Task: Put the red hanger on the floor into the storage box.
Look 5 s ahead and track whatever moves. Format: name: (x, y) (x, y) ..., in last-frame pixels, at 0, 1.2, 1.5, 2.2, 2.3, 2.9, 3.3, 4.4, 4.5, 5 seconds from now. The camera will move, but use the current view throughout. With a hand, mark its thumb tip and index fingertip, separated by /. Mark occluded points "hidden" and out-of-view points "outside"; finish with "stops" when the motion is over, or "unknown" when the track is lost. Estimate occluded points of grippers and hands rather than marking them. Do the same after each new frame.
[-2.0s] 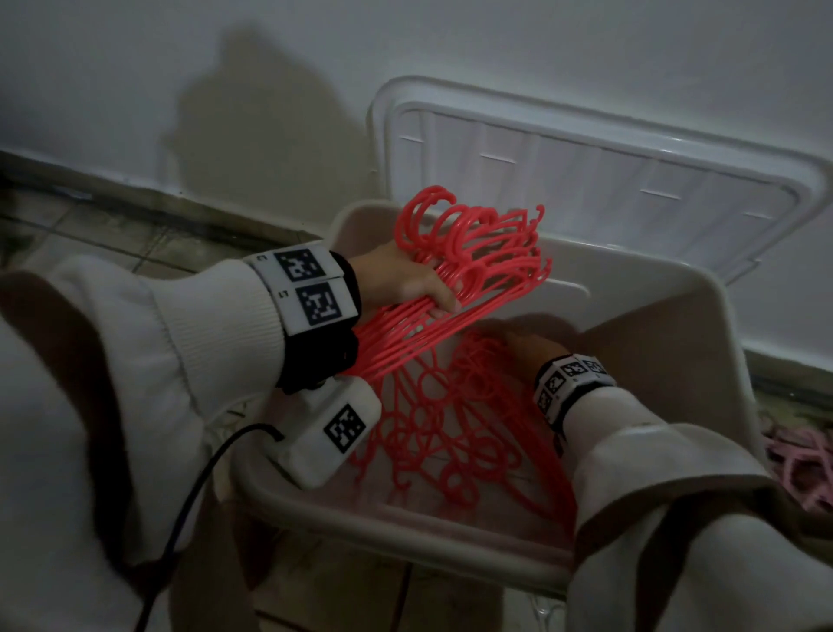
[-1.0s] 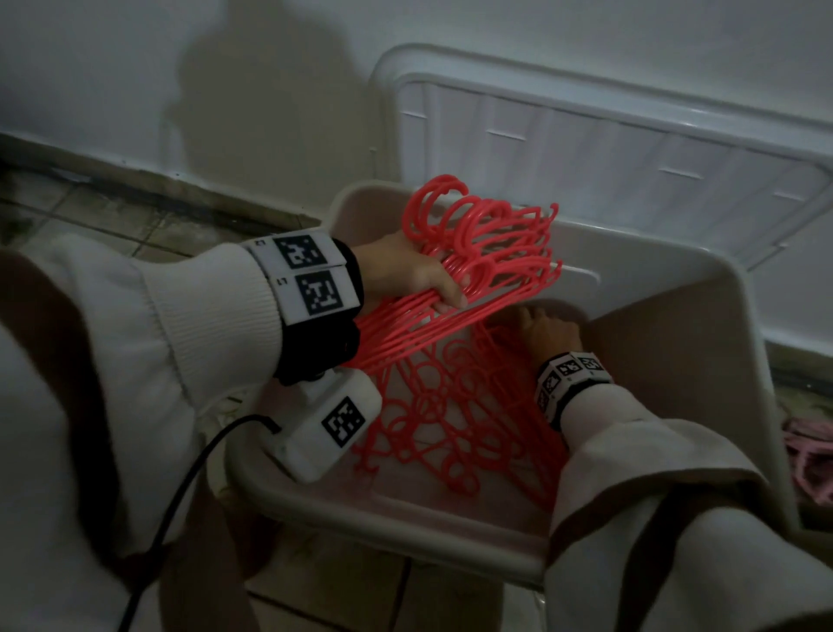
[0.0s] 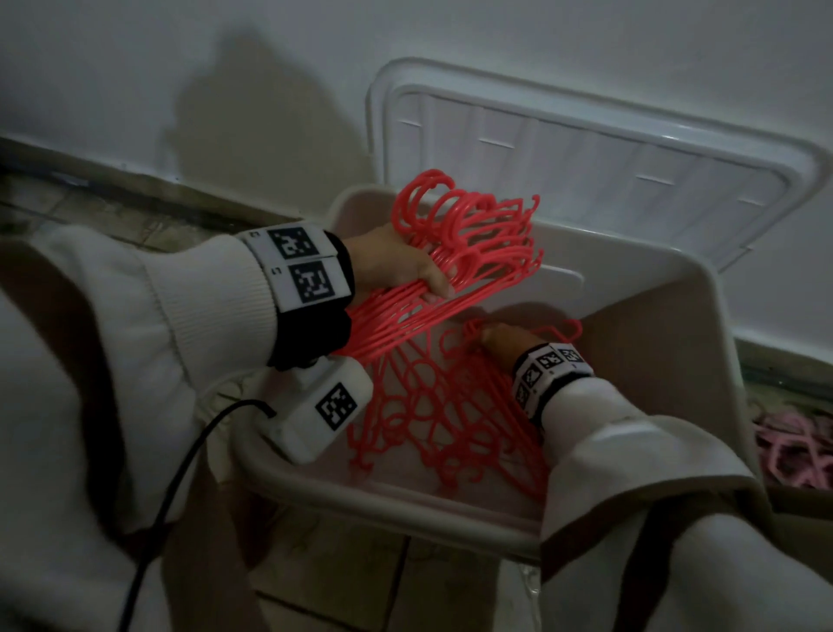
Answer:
bundle of red hangers: (439, 276) (422, 260) (426, 263) (424, 270) (424, 270) (411, 275) (425, 287) (432, 301) stops
red plastic hanger: (505, 362) (568, 355) (585, 334) (569, 336) (567, 337) (552, 306) (554, 296) (592, 348) (561, 353) (554, 345)
left hand: (447, 298)/(452, 286) (423, 287)/(430, 273) (429, 289)/(436, 267) (429, 292)/(442, 264) (429, 294)/(441, 262) (415, 301)/(422, 271) (459, 322)/(456, 285) (457, 302)/(461, 293) (467, 301)/(472, 292) (491, 321)/(492, 298)
right hand: (472, 354)/(471, 345) (546, 312)/(537, 302) (557, 312)/(539, 301) (543, 316)/(521, 300) (536, 319)/(518, 306) (562, 271)/(551, 271) (560, 255)/(550, 257) (553, 305)/(555, 281) (508, 323)/(513, 295) (508, 311)/(510, 298)

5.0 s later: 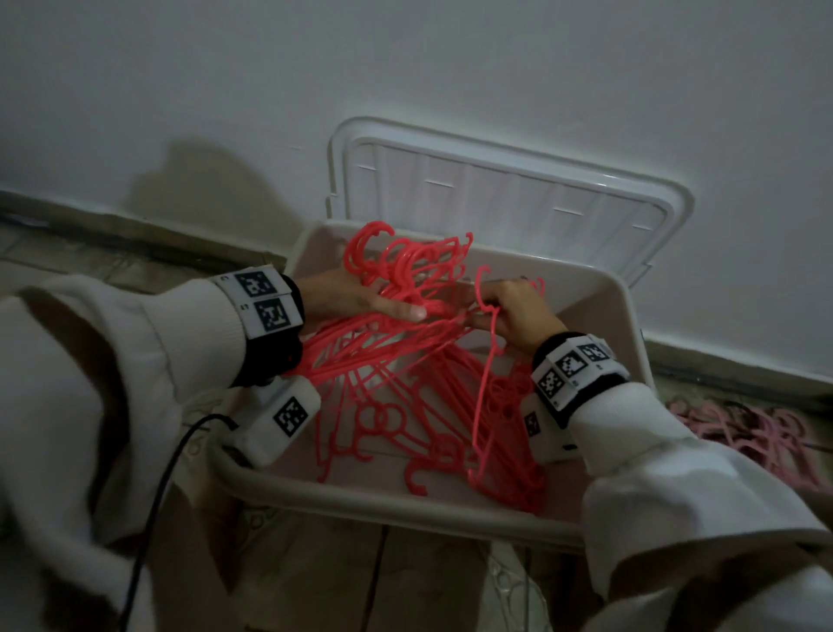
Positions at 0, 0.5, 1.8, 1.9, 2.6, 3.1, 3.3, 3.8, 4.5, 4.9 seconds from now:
bundle of red hangers: (393, 310) (401, 327) (402, 341) (405, 339) (411, 338) (402, 331) (408, 332) (413, 328) (416, 327) (433, 326)
red plastic hanger: (500, 349) (499, 347) (476, 353) (476, 350) (446, 362) (431, 332) (431, 325) (434, 339) hidden hidden
left hand: (439, 323)/(441, 308) (407, 363)/(420, 339) (404, 372)/(420, 350) (408, 359)/(422, 326) (413, 353)/(404, 343) (417, 343)/(377, 344) (401, 319)/(388, 338) (446, 319)/(405, 340) (409, 347)/(409, 334) (413, 340)/(418, 323)
right hand: (459, 323)/(460, 312) (459, 327)/(462, 322) (447, 311)/(429, 289) (445, 304)/(433, 287) (446, 314)/(439, 290) (440, 321)/(441, 302) (445, 321)/(451, 306) (440, 309)/(438, 282) (457, 337)/(462, 280) (461, 308)/(452, 283)

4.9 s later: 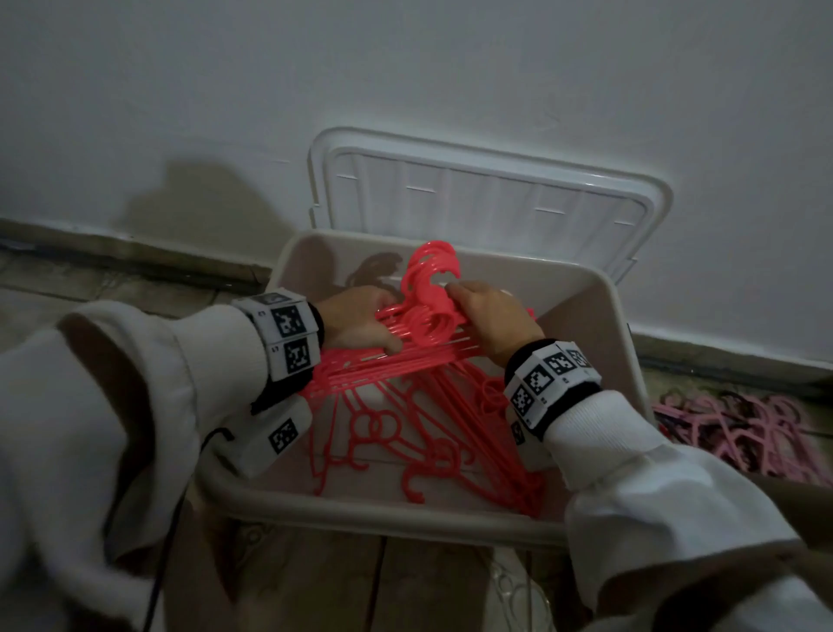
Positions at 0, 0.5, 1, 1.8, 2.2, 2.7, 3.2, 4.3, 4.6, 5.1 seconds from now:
bundle of red hangers: (419, 331) (432, 343) (389, 327) (367, 319) (377, 322) (379, 310) (384, 311) (381, 308) (381, 299) (391, 303)
red plastic hanger: hidden hidden hidden hidden hidden hidden hidden (422, 386) (469, 375) (545, 391)
left hand: (400, 347)/(404, 329) (411, 330)/(407, 328) (368, 320)/(360, 317) (344, 319)/(341, 331) (361, 318)/(354, 307) (362, 307)/(353, 326) (365, 311)/(357, 327) (371, 316)/(363, 320) (370, 316)/(356, 321) (379, 316)/(364, 322)
right hand: (447, 311)/(437, 287) (452, 337)/(449, 317) (466, 327)/(468, 316) (415, 431)/(416, 422) (393, 408)/(391, 397) (402, 399)/(407, 407) (415, 407)/(411, 400) (410, 356)/(412, 365) (482, 344)/(479, 347) (580, 358)/(572, 369)

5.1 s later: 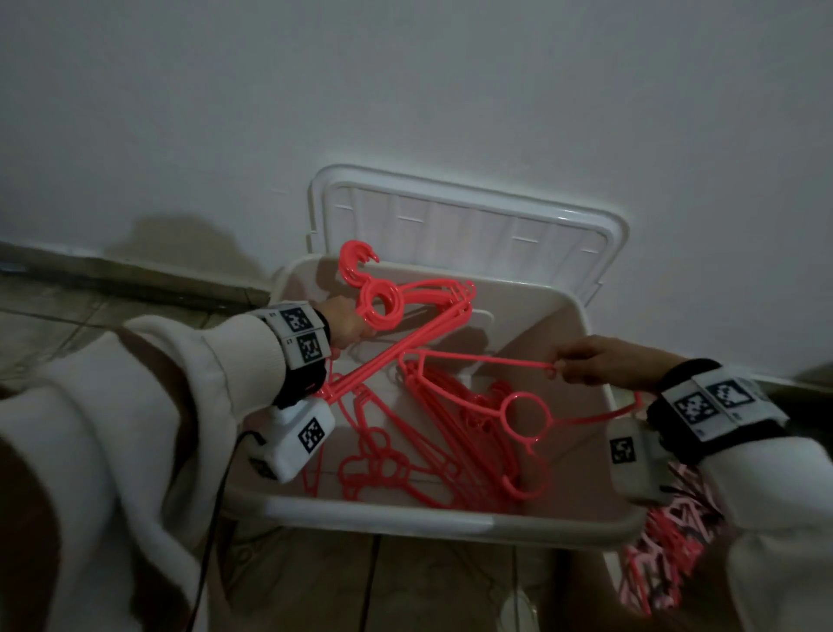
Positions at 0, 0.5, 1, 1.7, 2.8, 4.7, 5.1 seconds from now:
bundle of red hangers: (385, 321) (387, 332) (367, 330) (365, 321) (381, 311) (392, 326) (385, 328)
red plastic hanger: (526, 399) (454, 334) (385, 334) hidden hidden hidden hidden
red plastic hanger: hidden hidden hidden (397, 423) (418, 389) hidden hidden
left hand: (374, 333)/(361, 338) (390, 356)/(376, 346) (374, 312)/(352, 350) (351, 342)/(349, 330) (379, 331)/(361, 308) (367, 341)/(363, 317) (357, 345)/(358, 322)
right hand: (556, 369)/(549, 378) (466, 357)/(463, 366) (386, 375)/(367, 380) (390, 420)/(376, 415) (404, 409)/(399, 393) (411, 436)/(411, 422) (376, 415)/(382, 399)

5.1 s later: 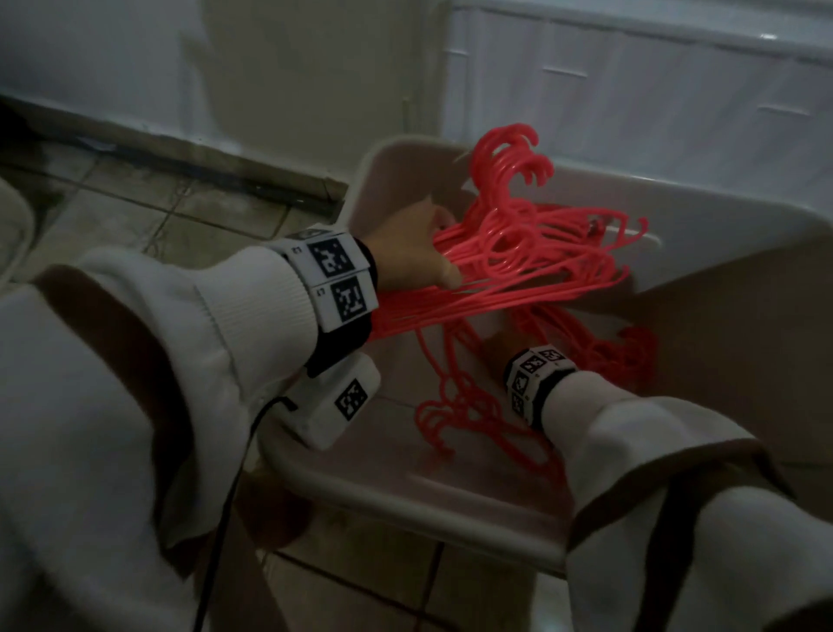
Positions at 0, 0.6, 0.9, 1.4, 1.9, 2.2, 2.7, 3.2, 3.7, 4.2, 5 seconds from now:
bundle of red hangers: (497, 258) (500, 264) (508, 255) (512, 253) (512, 260) (508, 263) (508, 266) (515, 273) (514, 288) (517, 318) (518, 317)
small bunch of red hangers: (484, 401) (483, 376) (508, 393) (773, 277) (830, 172) (623, 272) (564, 273) (592, 272) (550, 298) (549, 322) (554, 326)
left hand: (455, 279)/(459, 246) (458, 282)/(458, 249) (468, 271)/(468, 233) (488, 294)/(481, 256) (483, 287)/(487, 281) (509, 282)/(501, 282) (529, 277)/(509, 291) (537, 287)/(533, 289) (525, 352)/(517, 316) (549, 377)/(512, 319) (568, 356)/(528, 322)
right hand: (467, 351)/(475, 330) (461, 343)/(459, 335) (489, 361)/(474, 363) outside outside (585, 333)/(585, 332) (532, 338)/(528, 334) (546, 333)/(545, 329) (503, 354)/(502, 339) (582, 320)/(593, 287) (566, 288)/(587, 282)

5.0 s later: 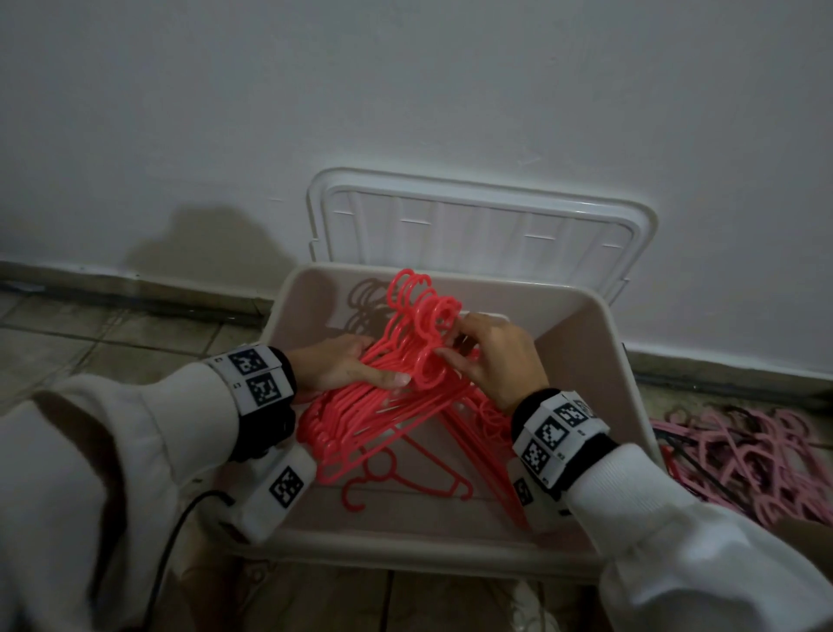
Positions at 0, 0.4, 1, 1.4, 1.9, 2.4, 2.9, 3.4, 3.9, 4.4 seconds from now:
bundle of red hangers: (397, 370) (395, 363) (397, 369) (398, 369) (404, 380) (416, 386) (419, 396) (416, 395) (422, 378) (369, 364)
small bunch of red hangers: (429, 378) (443, 381) (461, 373) (438, 382) (436, 387) hidden hidden hidden hidden hidden
left hand: (421, 384)/(411, 378) (405, 373)/(410, 374) (411, 381)/(403, 377) (418, 376)/(409, 371) (407, 406)/(416, 393) (418, 422)/(423, 398) (403, 427)/(409, 416) (403, 436)/(407, 411) (395, 400)/(386, 386) (341, 377)/(333, 383)
right hand: (435, 351)/(449, 346) (445, 338)/(452, 333) (444, 334)/(437, 321) (448, 346)/(450, 339) (431, 366)/(450, 336) (443, 393)/(458, 298) (455, 393)/(443, 356) (458, 389)/(437, 362) (461, 358)/(426, 316) (491, 384)/(495, 379)

